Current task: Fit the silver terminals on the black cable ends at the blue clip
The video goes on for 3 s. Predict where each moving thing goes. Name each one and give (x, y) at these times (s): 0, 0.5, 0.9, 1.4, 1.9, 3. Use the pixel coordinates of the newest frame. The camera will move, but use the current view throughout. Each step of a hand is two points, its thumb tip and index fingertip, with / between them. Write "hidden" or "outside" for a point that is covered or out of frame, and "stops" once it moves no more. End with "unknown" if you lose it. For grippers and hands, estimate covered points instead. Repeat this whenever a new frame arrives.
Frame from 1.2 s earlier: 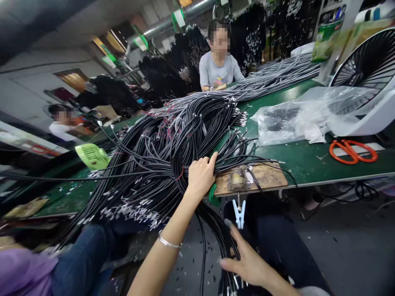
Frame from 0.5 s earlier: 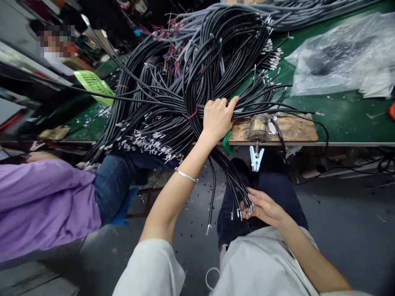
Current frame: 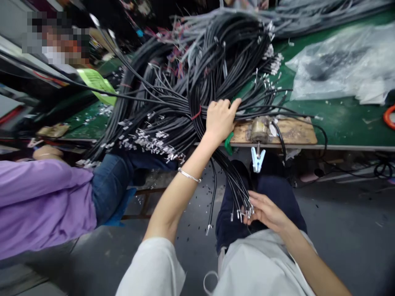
black cable bundle with red tie: (197, 114) (193, 113) (201, 114) outside (197, 41) (223, 88)
left hand: (233, 119)/(240, 103) (214, 135)/(224, 130) (204, 151)/(203, 141) (181, 109)/(165, 72) unknown
right hand: (248, 201)/(243, 203) (230, 141)/(231, 136) (191, 122)/(201, 109) unknown

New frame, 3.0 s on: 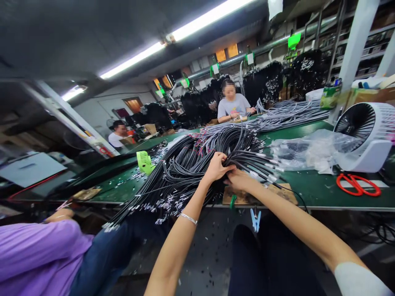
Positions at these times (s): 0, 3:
black cable bundle with red tie: (226, 166) (213, 190)
left hand: (233, 166)/(228, 162) (231, 249)/(231, 254)

